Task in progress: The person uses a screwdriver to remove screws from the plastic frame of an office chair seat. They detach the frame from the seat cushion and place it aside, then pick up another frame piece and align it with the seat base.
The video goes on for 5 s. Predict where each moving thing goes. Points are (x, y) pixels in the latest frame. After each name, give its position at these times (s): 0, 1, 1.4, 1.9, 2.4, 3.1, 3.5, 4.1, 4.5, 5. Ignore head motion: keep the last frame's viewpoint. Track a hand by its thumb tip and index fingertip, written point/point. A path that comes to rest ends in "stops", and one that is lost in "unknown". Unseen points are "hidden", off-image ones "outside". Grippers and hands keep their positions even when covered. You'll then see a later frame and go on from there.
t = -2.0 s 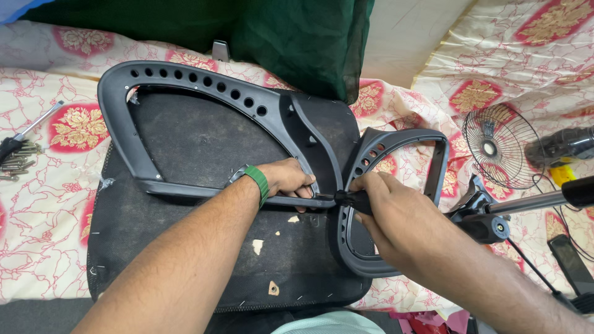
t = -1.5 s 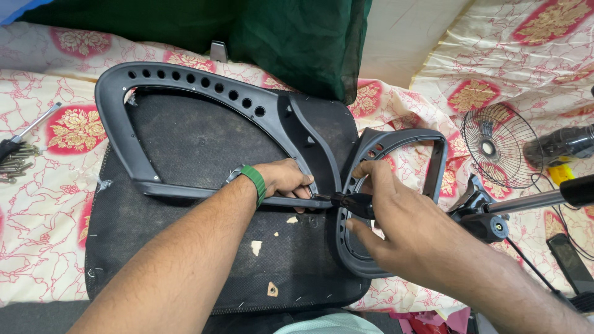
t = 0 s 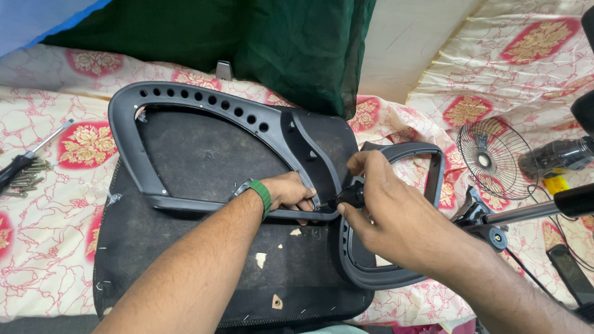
black-handled screwdriver: (347, 197) (346, 202) (359, 192) (341, 198) (346, 200) (342, 202) (343, 198) (328, 204) (341, 206) (330, 211)
left hand: (314, 189)/(312, 206) (313, 189)/(311, 205) (319, 200)/(315, 205) (316, 199)/(313, 205) (317, 199)/(312, 203) (316, 198)/(313, 204) (316, 197)/(314, 204) (315, 194)/(309, 197) (315, 200)/(312, 205) (316, 201)/(312, 205)
right hand: (336, 202)/(352, 161) (344, 207)/(369, 201) (368, 203)/(368, 171) (350, 211)/(348, 192) (343, 208)/(356, 187) (352, 213)/(354, 203) (351, 209)/(361, 196) (369, 224)/(351, 207) (357, 218)/(358, 211) (364, 225)/(358, 212)

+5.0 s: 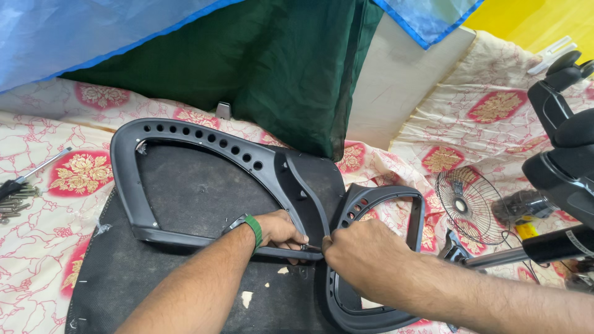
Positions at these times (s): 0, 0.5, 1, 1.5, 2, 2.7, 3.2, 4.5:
black-handled screwdriver: (318, 248) (315, 240) (324, 236) (316, 241) (317, 242) (312, 246) (317, 248) hidden
left hand: (305, 238)/(302, 242) (307, 237)/(302, 242) (307, 237)/(303, 242) (304, 236)/(302, 241) (303, 235)/(300, 240) (305, 234)/(298, 240) (304, 234)/(295, 239) (292, 247)/(290, 248)
right hand: (351, 262)/(345, 249) (352, 256)/(346, 245) (344, 242)/(344, 236) (347, 261)/(334, 238) (348, 266)/(342, 255) (343, 276)/(342, 267) (345, 267)/(343, 257) (341, 263)/(327, 259)

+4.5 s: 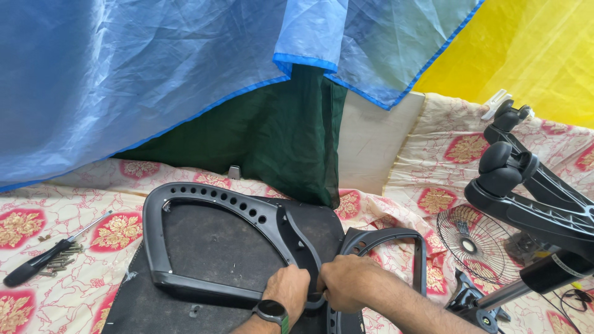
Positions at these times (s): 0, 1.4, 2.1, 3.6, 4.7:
black perforated plastic armrest frame: (238, 206) (237, 209) (241, 205) (234, 207) (226, 204)
black-handled screwdriver: hidden hidden hidden (311, 287) (291, 255)
left hand: (296, 288)/(295, 289) (311, 303)/(302, 302) (306, 312)/(305, 295) (238, 304)/(234, 291) (183, 256)/(154, 228)
right hand: (331, 297)/(322, 295) (340, 302)/(334, 292) (335, 291)/(333, 280) (313, 287)/(326, 282) (282, 271)/(289, 259)

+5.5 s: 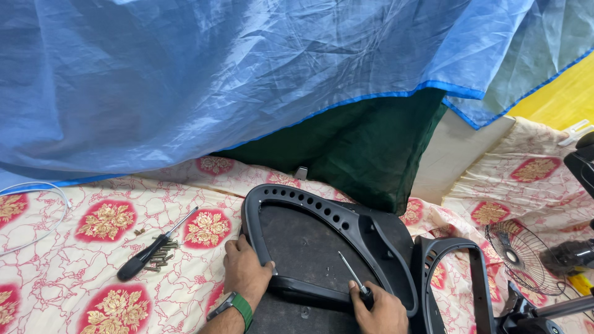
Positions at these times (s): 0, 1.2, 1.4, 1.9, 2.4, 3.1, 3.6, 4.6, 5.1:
black-handled screwdriver: (362, 289) (368, 295) (368, 293) (371, 295) (375, 302) (374, 276) (376, 283) (360, 275) (329, 283)
left hand: (273, 265)/(242, 239) (265, 260)/(241, 238) (266, 260)/(240, 237) (267, 261)/(242, 237) (268, 260)/(249, 239) (268, 269)/(243, 237) (265, 253)/(255, 258) (272, 263)/(252, 256) (266, 257)/(247, 261)
right hand: (351, 284)/(361, 294) (349, 289)/(357, 307) (351, 287)/(359, 307) (354, 284)/(363, 302) (355, 296)/(362, 301) (369, 280)/(373, 273) (376, 290)/(376, 271) (367, 290)/(362, 269) (338, 291)/(332, 277)

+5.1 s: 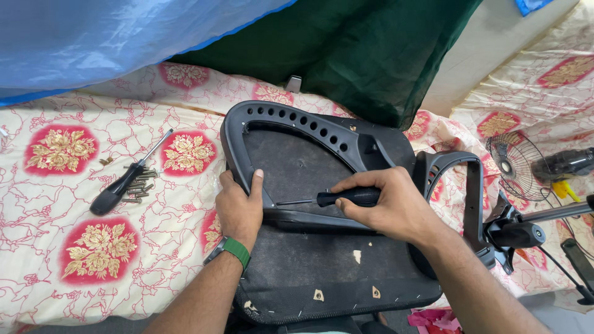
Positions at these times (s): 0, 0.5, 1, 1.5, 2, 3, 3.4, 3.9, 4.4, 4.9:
black-handled screwdriver: (332, 198) (325, 194) (314, 199) (322, 208) (379, 206) (380, 194) (389, 181) (389, 164) (384, 163) (383, 166)
left hand: (259, 173)/(238, 178) (258, 173)/(238, 178) (258, 173)/(238, 178) (257, 173)/(236, 178) (248, 146)/(235, 160) (312, 192)/(305, 190) (316, 193)/(310, 181) (317, 158)/(318, 154) (325, 146)/(324, 151) (332, 156)/(325, 152)
right hand: (342, 206)/(336, 192) (333, 199)/(330, 186) (324, 208)/(307, 194) (326, 216)/(312, 198) (383, 215)/(380, 200) (384, 204)/(380, 191) (399, 189)/(390, 176) (398, 171)/(389, 159) (391, 170)/(384, 158) (390, 174)/(383, 161)

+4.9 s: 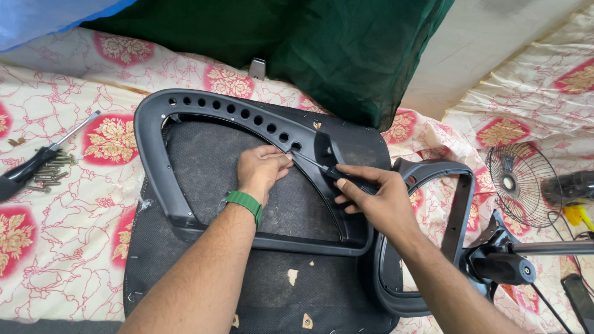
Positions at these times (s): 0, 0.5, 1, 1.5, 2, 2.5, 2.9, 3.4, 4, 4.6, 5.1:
black-handled screwdriver: (334, 173) (336, 176) (334, 176) (334, 176) (320, 163) (321, 145) (320, 141) (311, 150) (317, 151) (319, 143) (322, 146)
left hand: (288, 157)/(284, 151) (285, 152)/(282, 151) (286, 152)/(283, 150) (286, 151)/(283, 150) (285, 152)/(285, 151) (281, 147)/(284, 152) stops
right hand: (339, 184)/(337, 168) (340, 186)/(338, 171) (339, 186)/(336, 170) (338, 184)/(335, 170) (321, 163)/(324, 151) (322, 154)/(330, 132) (316, 141)/(336, 106) (305, 162)/(317, 129) (310, 154)/(316, 129) (311, 146)/(324, 117) (315, 149)/(335, 147)

